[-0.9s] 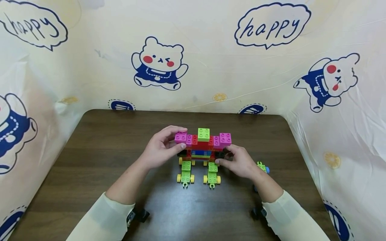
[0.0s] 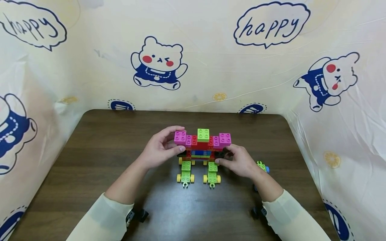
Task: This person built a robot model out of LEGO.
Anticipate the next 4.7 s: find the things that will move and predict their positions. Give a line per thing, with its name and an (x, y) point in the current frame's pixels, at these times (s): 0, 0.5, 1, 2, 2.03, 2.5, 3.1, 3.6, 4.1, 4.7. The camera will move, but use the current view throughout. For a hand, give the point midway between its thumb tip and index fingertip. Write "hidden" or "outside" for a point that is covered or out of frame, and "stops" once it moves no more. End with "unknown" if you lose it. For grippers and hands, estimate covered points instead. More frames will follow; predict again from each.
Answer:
green car base with blue wheels: (262, 171) (262, 171) (262, 171) (261, 179) (261, 179) (261, 174) (257, 152) (253, 128) (235, 116) (189, 129)
left hand: (177, 138) (175, 150) (176, 153) (176, 154) (176, 154) (176, 153) (176, 153) (177, 153) stops
right hand: (210, 154) (210, 154) (220, 156) (250, 169) (251, 169) (253, 168) (250, 147) (246, 122) (228, 110) (198, 120)

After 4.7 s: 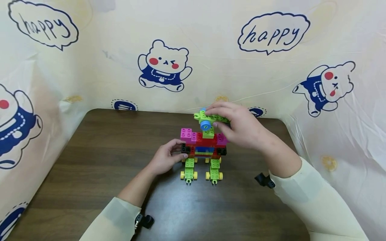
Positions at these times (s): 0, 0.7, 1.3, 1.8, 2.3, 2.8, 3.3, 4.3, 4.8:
green car base with blue wheels: (213, 120) (207, 129) (206, 128) (205, 128) (207, 128) stops
right hand: (203, 121) (195, 130) (194, 131) (193, 130) (198, 129) (198, 131) (197, 131) (198, 134) (210, 130)

